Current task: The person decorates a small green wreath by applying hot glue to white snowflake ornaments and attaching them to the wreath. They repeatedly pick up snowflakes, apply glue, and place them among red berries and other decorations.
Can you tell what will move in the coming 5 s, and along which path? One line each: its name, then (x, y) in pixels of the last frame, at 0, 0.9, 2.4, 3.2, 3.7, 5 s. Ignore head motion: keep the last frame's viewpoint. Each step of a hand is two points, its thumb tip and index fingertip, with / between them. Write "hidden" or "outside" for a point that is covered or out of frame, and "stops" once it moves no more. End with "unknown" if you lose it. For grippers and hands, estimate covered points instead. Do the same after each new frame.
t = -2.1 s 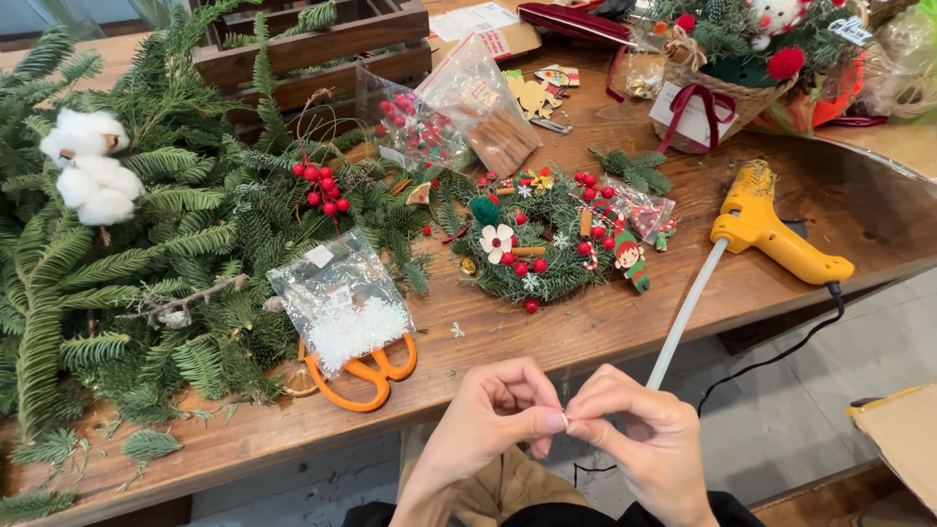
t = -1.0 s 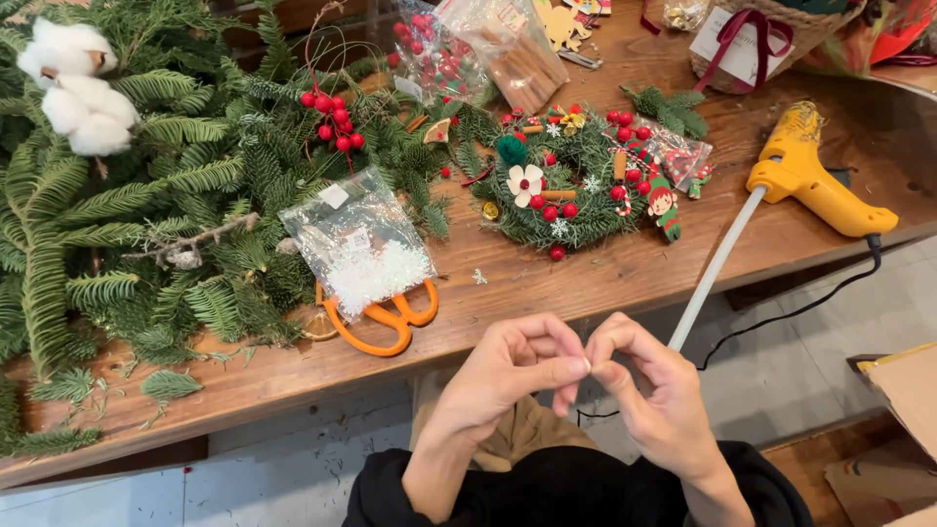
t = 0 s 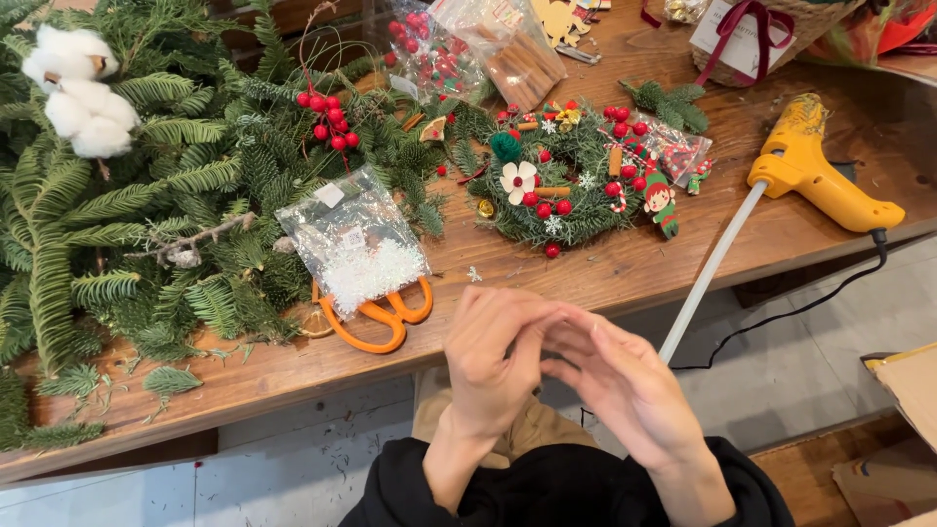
clear bag of white snowflakes: (353, 240) (353, 240) (353, 240) (353, 240) (332, 230) (316, 223)
left hand: (539, 308)/(559, 317) (64, 352)/(117, 388) (276, 284)/(304, 309) (148, 199)/(172, 184) (313, 199)/(341, 198) (290, 176)/(296, 177)

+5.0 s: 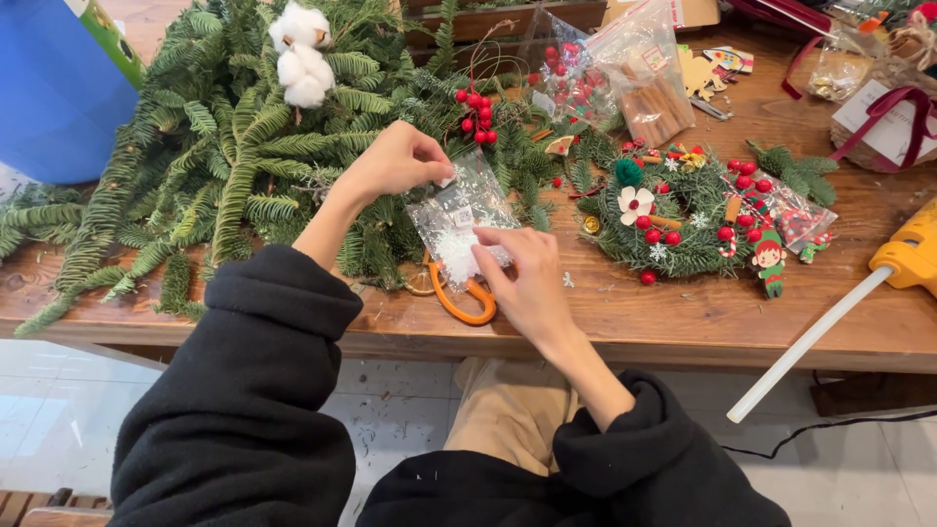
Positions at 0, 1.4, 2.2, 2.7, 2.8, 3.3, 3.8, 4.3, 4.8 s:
small decorated green wreath: (676, 212) (696, 222) (740, 204) (768, 202) (770, 201) (775, 198) (786, 198) (784, 226) (784, 226)
yellow hot glue gun: (912, 252) (912, 252) (912, 252) (912, 252) (912, 252) (912, 252) (912, 252) outside outside
small white snowflake ornament: (447, 180) hidden hidden hidden hidden hidden hidden hidden (664, 213)
clear bag of white snowflakes: (464, 220) hidden (484, 213) stops
left hand: (449, 175)/(452, 177) (646, 185)/(645, 177) (628, 209)/(627, 210) (640, 218)/(635, 221) (640, 216)/(636, 220) (633, 216)/(631, 222) (629, 210)/(631, 216) (614, 175)/(611, 182) (650, 214)/(652, 222)
right hand: (472, 257)/(471, 238) (777, 132)/(771, 167) (809, 122)/(788, 114) (818, 135)/(804, 112) (819, 135)/(803, 113) (818, 128)/(796, 115) (811, 124)/(783, 117) outside outside

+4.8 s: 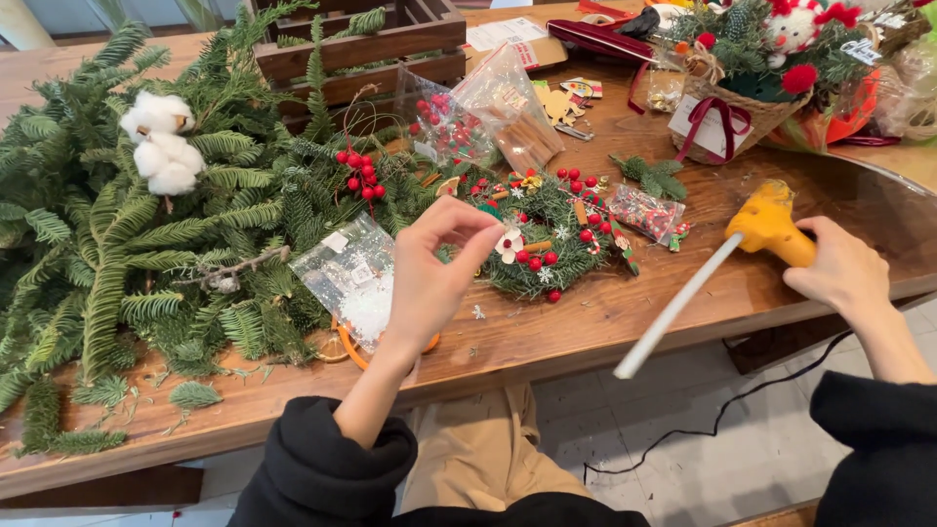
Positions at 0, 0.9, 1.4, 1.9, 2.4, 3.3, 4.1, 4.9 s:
small decorated green wreath: (548, 234) (548, 234) (548, 234) (548, 234) (548, 234) (548, 234) (541, 210) (553, 227)
yellow hot glue gun: (770, 227) (715, 282) (718, 284) (721, 288) (834, 196) (761, 199) (782, 187) (782, 187)
small white snowflake ornament: (511, 227) (530, 270) (537, 272) (536, 271) (451, 180) (514, 219) hidden (518, 221)
left hand: (500, 230)/(503, 236) (513, 285)/(514, 275) (521, 289)/(524, 277) (514, 288)/(523, 273) (447, 189)/(443, 198) (511, 217)/(504, 213) (512, 220)/(506, 211) (505, 179)/(480, 195)
right hand: (795, 275)/(801, 224) (728, 370)/(671, 303) (733, 368)/(672, 300) (739, 370)/(675, 295) (826, 238)/(832, 229) (747, 213)/(744, 156) (516, 262)/(520, 220) (605, 169)/(608, 195)

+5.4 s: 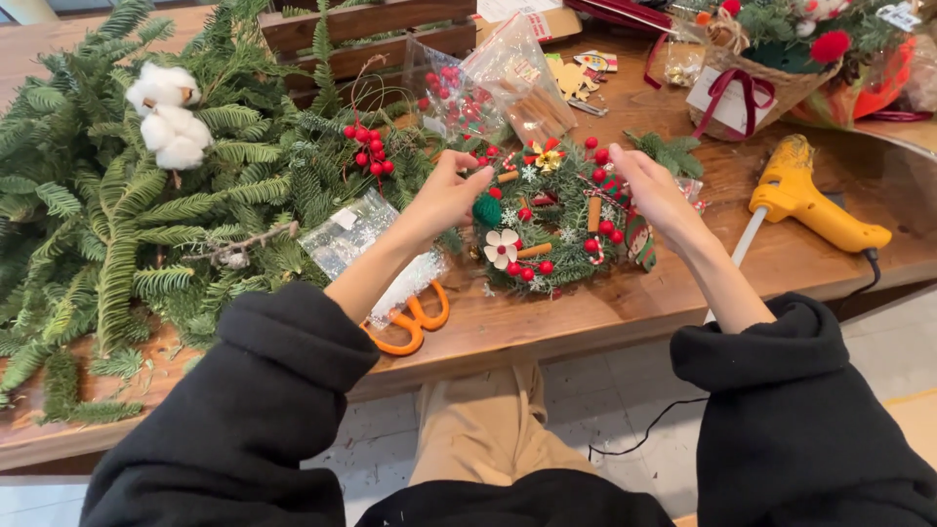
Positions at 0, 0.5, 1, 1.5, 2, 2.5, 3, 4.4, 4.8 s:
small decorated green wreath: (549, 217) (561, 212) (548, 186) (545, 189) (537, 186) stops
left hand: (488, 167)/(473, 168) (491, 175)/(474, 162) (532, 235)/(542, 211) (458, 178)/(467, 189) (502, 222)/(484, 217) (521, 214)/(508, 217) (499, 200)/(503, 204) (495, 162)/(479, 134) (490, 159)/(476, 135)
right hand: (611, 145)/(606, 157) (583, 198)/(607, 143) (568, 181)/(591, 118) (573, 177)/(600, 122) (568, 179)/(595, 121) (567, 179)/(594, 120) (564, 182)/(593, 123) (660, 137)/(628, 139) (622, 225)/(608, 211)

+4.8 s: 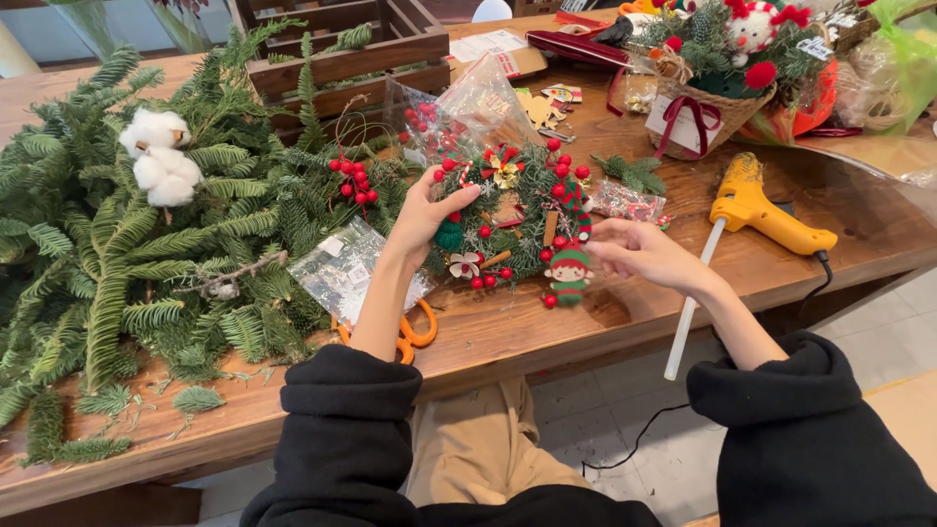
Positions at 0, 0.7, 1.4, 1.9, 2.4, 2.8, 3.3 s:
left hand: (465, 193)/(451, 170) (465, 193)/(451, 170) (460, 191)/(445, 168) (467, 182)/(444, 156) (427, 249)/(432, 236) (428, 271)/(431, 264) (311, 275)/(321, 268)
right hand: (594, 248)/(580, 236) (602, 271)/(594, 246) (585, 260)/(602, 211) (529, 224)/(591, 153) (535, 225)/(599, 159) (535, 226)/(603, 167) (530, 224)/(592, 167)

